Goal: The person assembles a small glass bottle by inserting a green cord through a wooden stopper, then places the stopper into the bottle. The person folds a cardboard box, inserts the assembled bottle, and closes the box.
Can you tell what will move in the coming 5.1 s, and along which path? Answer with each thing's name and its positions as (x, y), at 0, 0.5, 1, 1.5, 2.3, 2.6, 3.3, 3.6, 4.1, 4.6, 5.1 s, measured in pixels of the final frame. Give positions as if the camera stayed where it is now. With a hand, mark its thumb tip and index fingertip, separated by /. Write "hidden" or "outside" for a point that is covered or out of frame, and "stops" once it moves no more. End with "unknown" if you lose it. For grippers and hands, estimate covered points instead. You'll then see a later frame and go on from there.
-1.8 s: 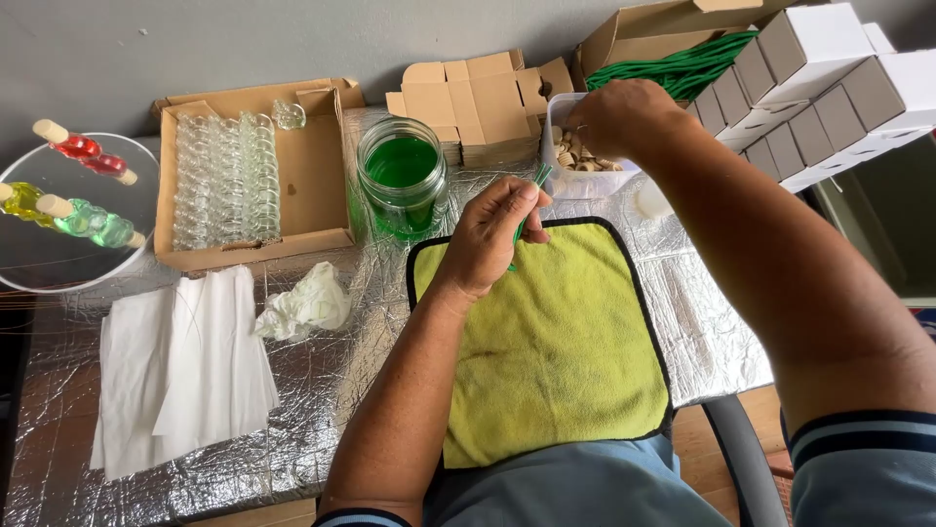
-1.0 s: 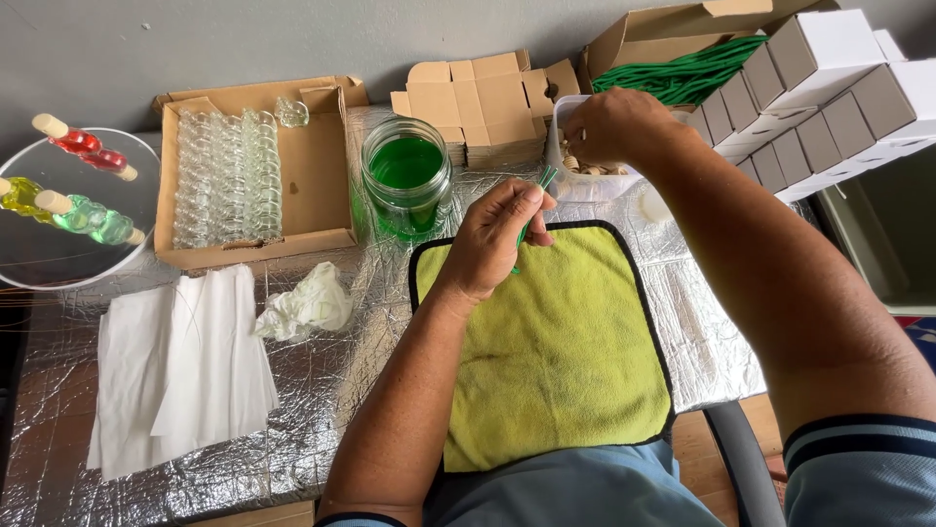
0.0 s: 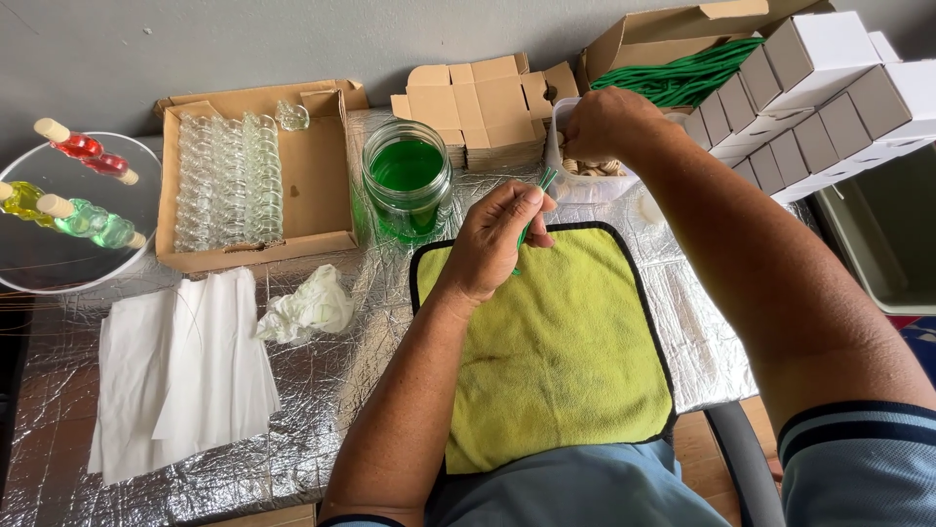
green cord: (525, 225) (527, 229) (532, 203) (529, 225) (529, 249) (528, 250) (526, 245) (528, 242) (529, 244) (530, 248) (519, 281)
ribbed wooden stopper: hidden hidden (576, 153) (556, 212) (556, 211) (556, 213) (554, 206) (555, 206) (557, 210) (560, 214) (586, 188)
left hand: (534, 192)/(551, 212) (534, 194)/(552, 212) (565, 193)/(561, 178) (565, 220)/(565, 192) (566, 211)/(566, 207) (568, 212)/(563, 208) (557, 202)/(558, 193) (555, 201)/(558, 189) (559, 206)/(561, 194) (567, 217)/(565, 215) (551, 207)/(556, 211)
right hand: (578, 148)/(578, 154) (572, 157)/(590, 161) (580, 172)/(580, 159) (568, 225)/(553, 212) (549, 233)/(555, 214) (555, 228)/(558, 214) (555, 228)/(563, 215) (550, 230)/(560, 216) (548, 227)/(563, 211) (564, 222)/(565, 198) (587, 201)/(584, 168)

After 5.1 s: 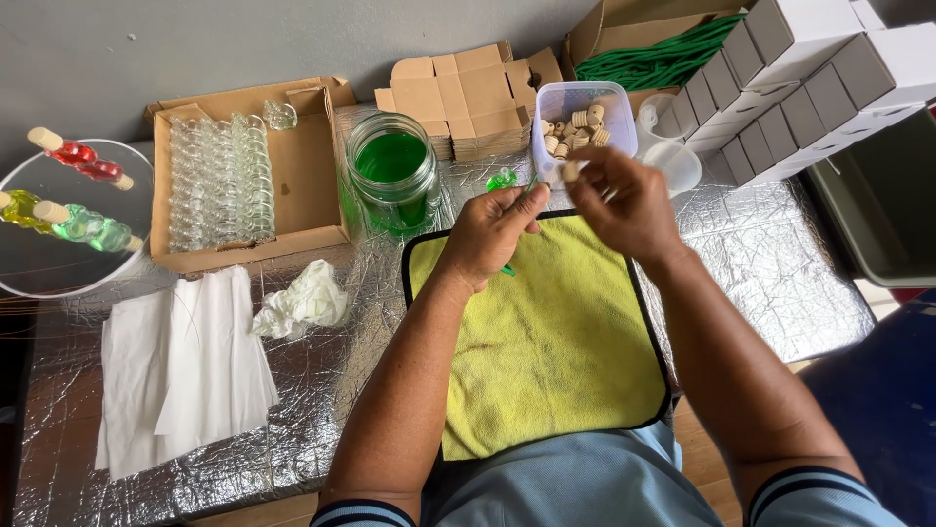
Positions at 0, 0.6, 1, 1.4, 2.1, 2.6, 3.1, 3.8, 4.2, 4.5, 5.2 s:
green cord: (507, 268) (505, 259) (536, 250) (532, 260) (551, 272) (551, 276) (553, 273) (553, 274) (540, 252) (541, 246) (534, 257)
ribbed wooden stopper: (569, 173) (545, 185) (555, 196) (553, 207) (557, 209) (553, 204) (551, 205) hidden hidden hidden hidden
left hand: (535, 193)/(542, 198) (525, 185)/(531, 163) (543, 197)/(540, 190) (545, 199)/(545, 201) (553, 202)/(557, 204) (552, 202)/(551, 199) (543, 212)/(544, 210) (544, 206)/(552, 210) (530, 186)/(536, 192) (541, 190)/(543, 192) (549, 204)/(546, 202)
right hand: (571, 185)/(566, 153) (546, 188)/(545, 171) (551, 199)/(553, 179) (550, 207)/(552, 194) (563, 198)/(552, 196) (556, 205)/(548, 203) (557, 204)/(550, 197) (558, 202)/(553, 195) (544, 217)/(550, 193) (545, 207)/(547, 203) (550, 209)/(555, 194)

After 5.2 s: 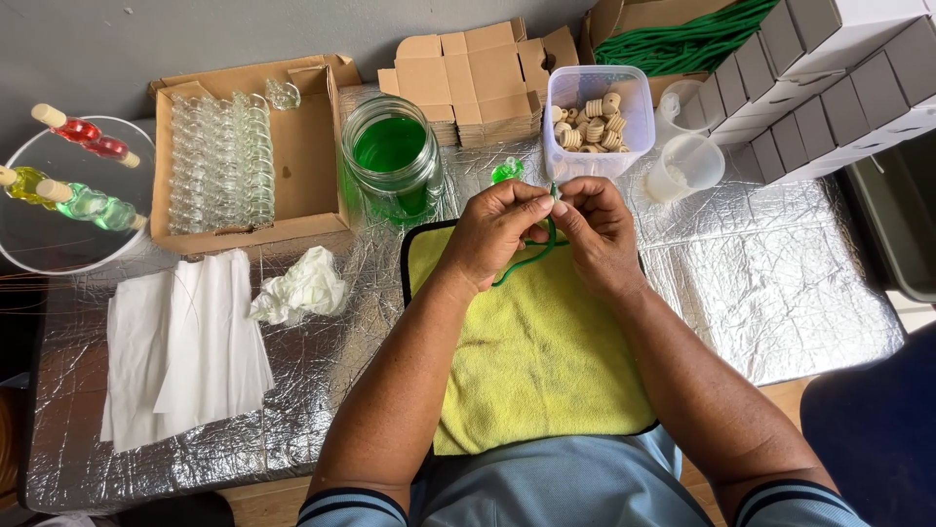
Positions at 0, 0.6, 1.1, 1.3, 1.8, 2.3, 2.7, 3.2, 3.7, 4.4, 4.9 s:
green cord: (535, 255) (534, 256) (536, 259) (536, 255) (540, 246) (543, 243) stops
right hand: (555, 205)/(561, 188) (558, 206)/(547, 197) (548, 207)/(544, 206) (550, 208)/(548, 207) (543, 211)/(546, 198) (555, 202)/(553, 198) (564, 200)/(559, 200) stops

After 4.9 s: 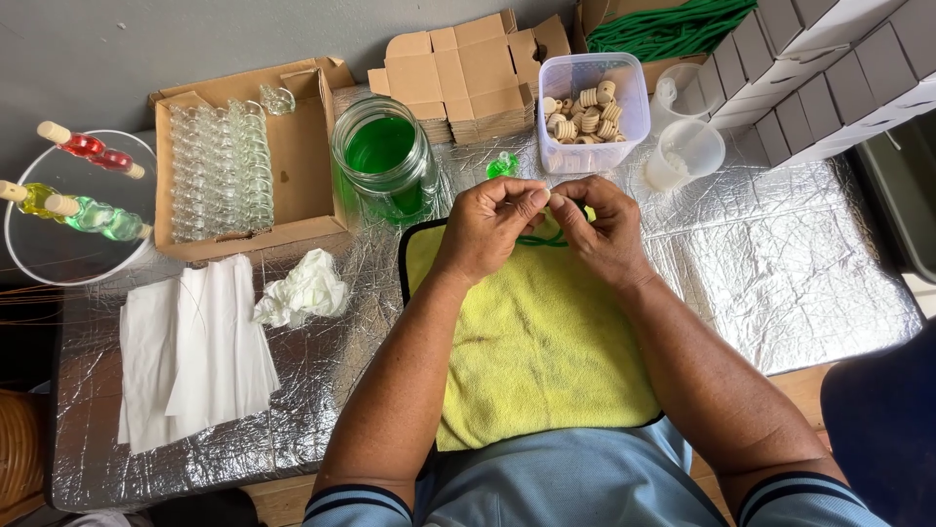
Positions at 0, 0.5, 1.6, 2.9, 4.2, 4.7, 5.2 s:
green cord: (543, 242) (540, 240) (539, 235) (539, 238) (537, 233) (528, 240) (517, 240)
left hand: (550, 192)/(547, 187) (544, 197)/(542, 183) (538, 190)/(542, 188) (529, 186)/(536, 191) (535, 195)/(531, 191) (526, 199)/(522, 201) (511, 184)/(514, 195)
right hand: (553, 196)/(553, 199) (548, 200)/(545, 196) (554, 198)/(550, 201) (550, 201)/(544, 202) (537, 204)/(535, 191) (529, 210)/(524, 210) (518, 222)/(519, 231)

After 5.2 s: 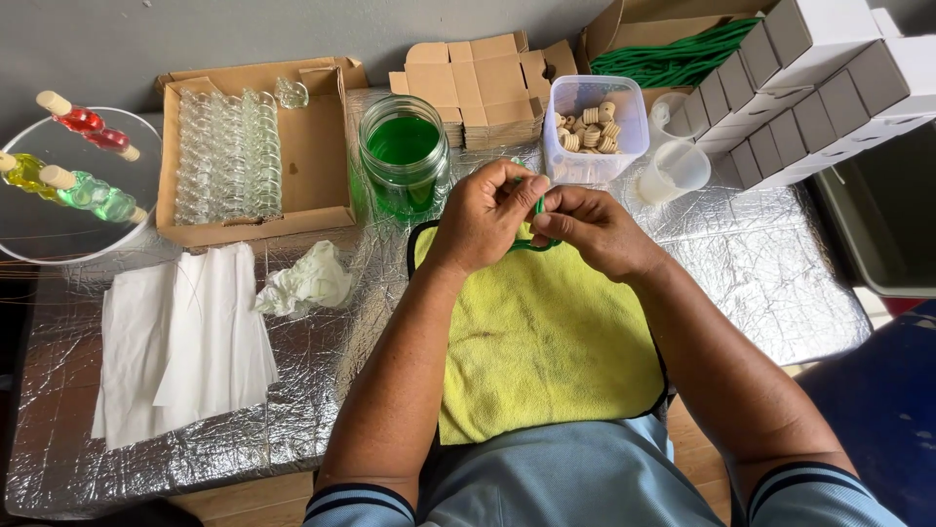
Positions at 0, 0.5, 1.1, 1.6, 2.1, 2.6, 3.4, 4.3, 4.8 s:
green cord: (537, 234) (564, 214) (564, 231) (551, 233) (543, 148) (541, 104) (555, 108) (576, 76) (605, 60)
ribbed wooden stopper: hidden hidden hidden (520, 286) (520, 210) (523, 195) (528, 170) (536, 162) (537, 160)
small wooden bead: (572, 196) (577, 194) (571, 201) (574, 192) (565, 98) hidden hidden hidden hidden
left hand: (537, 179)/(537, 191) (575, 218)/(551, 203) (579, 210)/(572, 212) (575, 202)/(565, 220) (562, 96)/(563, 118) (550, 75)/(553, 96) (559, 71)/(562, 97) (565, 84)/(560, 108) (569, 97)/(564, 122)
right hand: (537, 217)/(536, 226) (575, 189)/(566, 188) (568, 196)/(560, 196) (572, 186)/(558, 182) (562, 93)/(551, 94) (551, 72)/(539, 73) (575, 63)/(569, 75) (601, 39)/(593, 53) (644, 17)/(646, 28)

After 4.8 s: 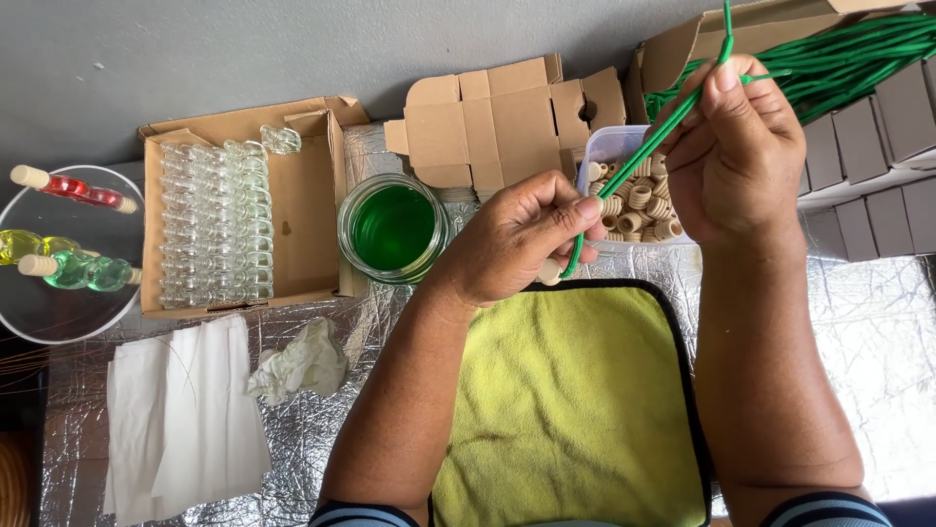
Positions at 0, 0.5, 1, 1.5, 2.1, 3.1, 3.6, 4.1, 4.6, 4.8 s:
green cord: (649, 146) (680, 135) (698, 124) (722, 219) (607, 368) (627, 352) (649, 320) (634, 344) (611, 357) (636, 322)
ribbed wooden stopper: (550, 271) (556, 255) (559, 241) (559, 301) hidden hidden (592, 321) (588, 324) (596, 322) (585, 331)
small glass bottle of green liquid: (529, 248) (529, 248) (529, 248) (529, 248) (529, 248) (529, 248) (529, 248) (531, 252) (560, 352) (563, 354)
left hand: (592, 207)/(586, 232) (583, 209)/(577, 230) (578, 210)/(572, 225) (564, 320)/(567, 308) (559, 379)/(556, 368) (552, 394)/(542, 311) (549, 295)/(516, 235) (551, 261)/(525, 237) (577, 358)/(570, 337) (588, 371)/(582, 343)
right hand: (715, 78)/(716, 92) (785, 48)/(766, 68) (819, 36)/(789, 56) (904, 108)/(899, 109) (661, 403)/(658, 375) (536, 388)/(531, 359) (587, 333)/(589, 303) (585, 337)/(589, 304) (601, 329)/(592, 306) (597, 334)/(586, 310)

